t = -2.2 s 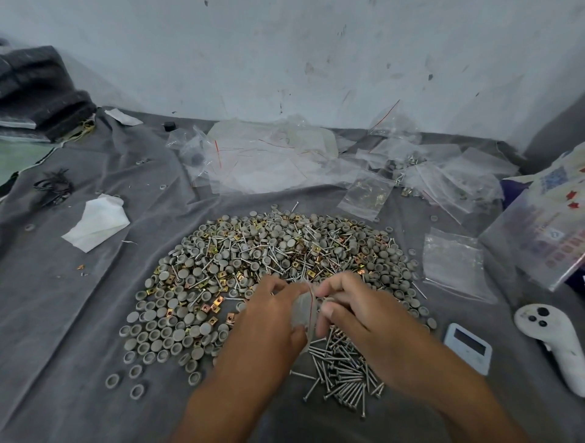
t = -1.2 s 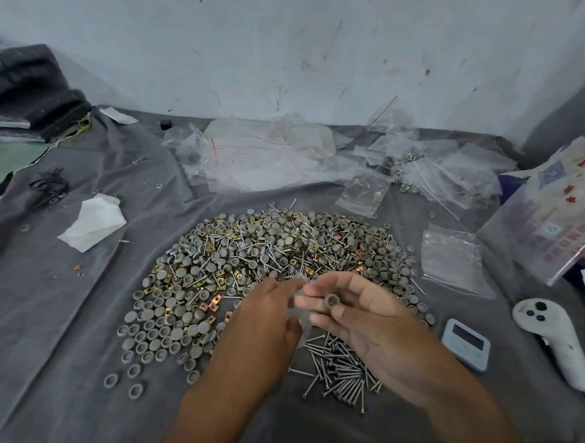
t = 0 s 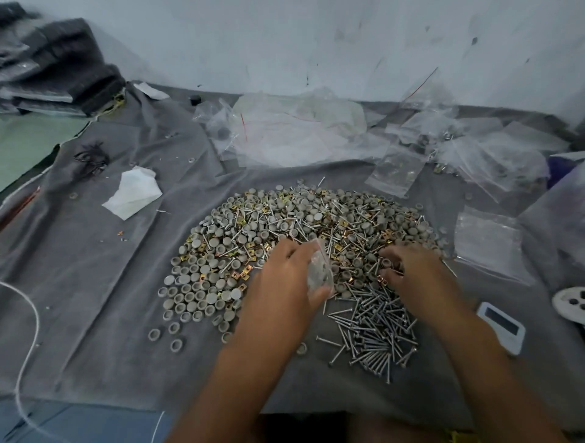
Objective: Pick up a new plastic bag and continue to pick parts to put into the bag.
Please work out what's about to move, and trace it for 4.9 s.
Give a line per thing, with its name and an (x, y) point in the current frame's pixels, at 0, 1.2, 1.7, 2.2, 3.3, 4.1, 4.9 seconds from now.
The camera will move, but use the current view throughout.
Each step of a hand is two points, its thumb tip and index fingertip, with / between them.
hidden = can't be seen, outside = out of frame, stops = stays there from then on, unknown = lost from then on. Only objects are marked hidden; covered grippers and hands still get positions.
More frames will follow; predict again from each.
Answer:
small clear zip bag: (319, 270) (331, 272) (331, 275) (316, 265) (342, 280) (339, 281) (338, 283)
bunch of silver screws: hidden hidden hidden hidden (370, 274) (351, 274) hidden
left hand: (330, 284)/(319, 240) (354, 273)/(336, 248) (354, 275)/(333, 252) (327, 280)/(308, 241) (370, 296)/(346, 260) (368, 288)/(343, 258) (362, 291)/(337, 254)
right hand: (380, 268)/(379, 251) (339, 276)/(335, 262) (328, 274)/(332, 248) (361, 351)/(349, 320) (389, 262)/(376, 258) (350, 285)/(346, 262) (360, 346)/(352, 320)

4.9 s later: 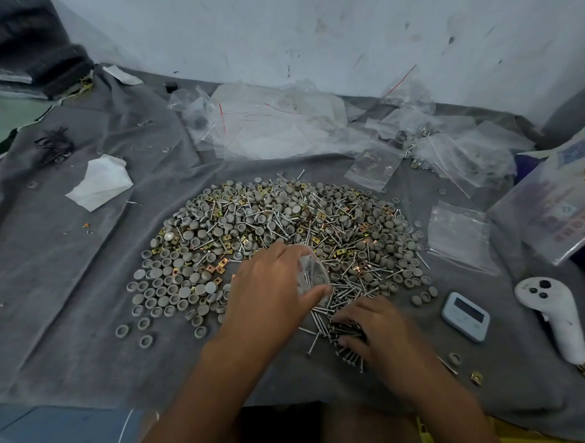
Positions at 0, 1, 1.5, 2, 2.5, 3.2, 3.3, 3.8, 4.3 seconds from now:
small clear zip bag: (312, 276) (311, 274) (313, 273) (312, 273) (310, 273) (297, 278) (297, 277) stops
bunch of silver screws: hidden (362, 285) (319, 259) (318, 259) (328, 262) hidden hidden hidden hidden
left hand: (335, 284)/(312, 248) (335, 284)/(310, 246) (337, 283)/(313, 246) (334, 282)/(313, 247) (334, 280)/(314, 250) (325, 294)/(302, 251) stops
right hand: (334, 339)/(326, 313) (355, 289)/(351, 289) (320, 266)/(316, 258) (318, 261)/(316, 254) (315, 264)/(317, 256) (311, 236)/(311, 234) (315, 235)/(313, 235) (321, 215)/(322, 208) (316, 219)/(314, 210)

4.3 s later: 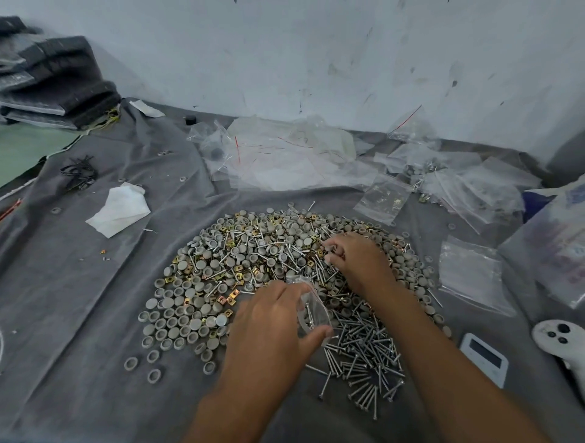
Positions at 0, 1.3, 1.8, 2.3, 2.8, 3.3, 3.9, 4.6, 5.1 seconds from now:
small clear zip bag: (312, 310) (317, 312) (313, 321) (197, 325) (204, 320) (195, 320) (222, 309) (268, 308) (271, 307)
small brass clips: hidden hidden hidden hidden hidden hidden (253, 258) (281, 301) (278, 295)
left hand: (338, 330)/(316, 288) (340, 325)/(321, 287) (337, 342)/(314, 301) (228, 354)/(207, 306) (233, 349)/(209, 302) (225, 345)/(207, 292) (251, 331)/(230, 293) (291, 315)/(279, 280) (296, 322)/(279, 284)
right hand: (328, 252)/(326, 242) (326, 308)/(325, 299) (292, 253)/(292, 253) (235, 282)/(234, 260) (231, 286)/(230, 268) (234, 274)/(233, 263) (260, 257)/(254, 252) (269, 317)/(278, 301) (285, 298)/(273, 291)

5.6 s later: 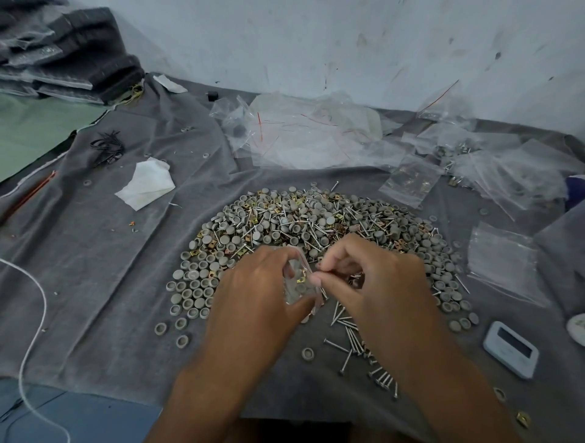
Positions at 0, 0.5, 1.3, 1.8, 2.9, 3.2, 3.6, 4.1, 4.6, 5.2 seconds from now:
small clear zip bag: (298, 279) (299, 279) (281, 278) (292, 281) (343, 263) (350, 279) (349, 274) (353, 272) (358, 282) (363, 280)
left hand: (322, 296)/(305, 260) (323, 296)/(306, 259) (305, 296)/(285, 258) (307, 293)/(300, 258) (343, 253)/(322, 226) (359, 252)/(333, 221) (358, 249)/(329, 225) (343, 248)/(304, 236) (359, 269)/(318, 238) (374, 270)/(327, 231)
right hand: (311, 278)/(325, 272) (304, 280)/(307, 268) (305, 299)/(300, 293) (298, 280)/(296, 269) (365, 240)/(357, 245) (368, 241)/(361, 249) (362, 244)/(353, 246) (379, 244)/(367, 244) (369, 259)/(364, 257) (371, 262)/(363, 256)

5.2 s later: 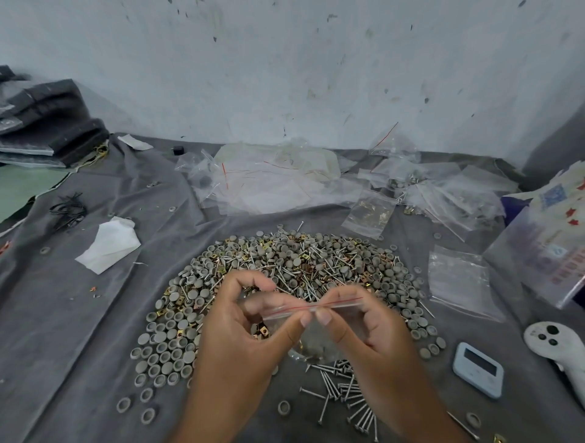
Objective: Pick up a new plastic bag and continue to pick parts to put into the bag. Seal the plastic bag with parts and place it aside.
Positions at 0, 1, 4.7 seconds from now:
small clear zip bag: (314, 330) (321, 346) hidden
left hand: (321, 319)/(277, 285) (308, 336)/(259, 317) unknown
right hand: (319, 311)/(313, 305) (335, 330)/(329, 323) unknown

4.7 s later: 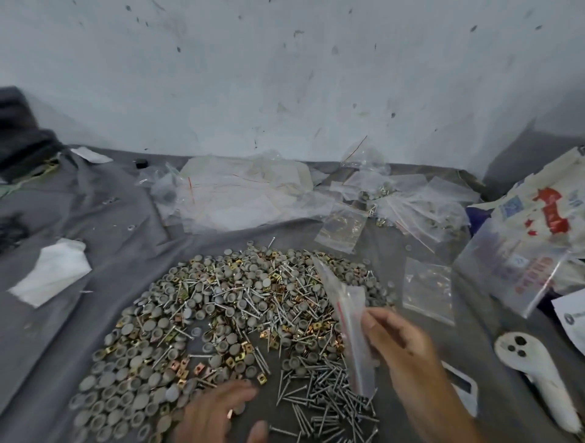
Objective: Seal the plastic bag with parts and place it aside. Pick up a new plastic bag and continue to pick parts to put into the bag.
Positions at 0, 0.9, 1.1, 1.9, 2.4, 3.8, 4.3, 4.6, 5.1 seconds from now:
small clear zip bag: hidden (261, 423) (268, 424) (246, 430) (217, 402) (276, 407) (269, 403) (269, 405) (268, 400)

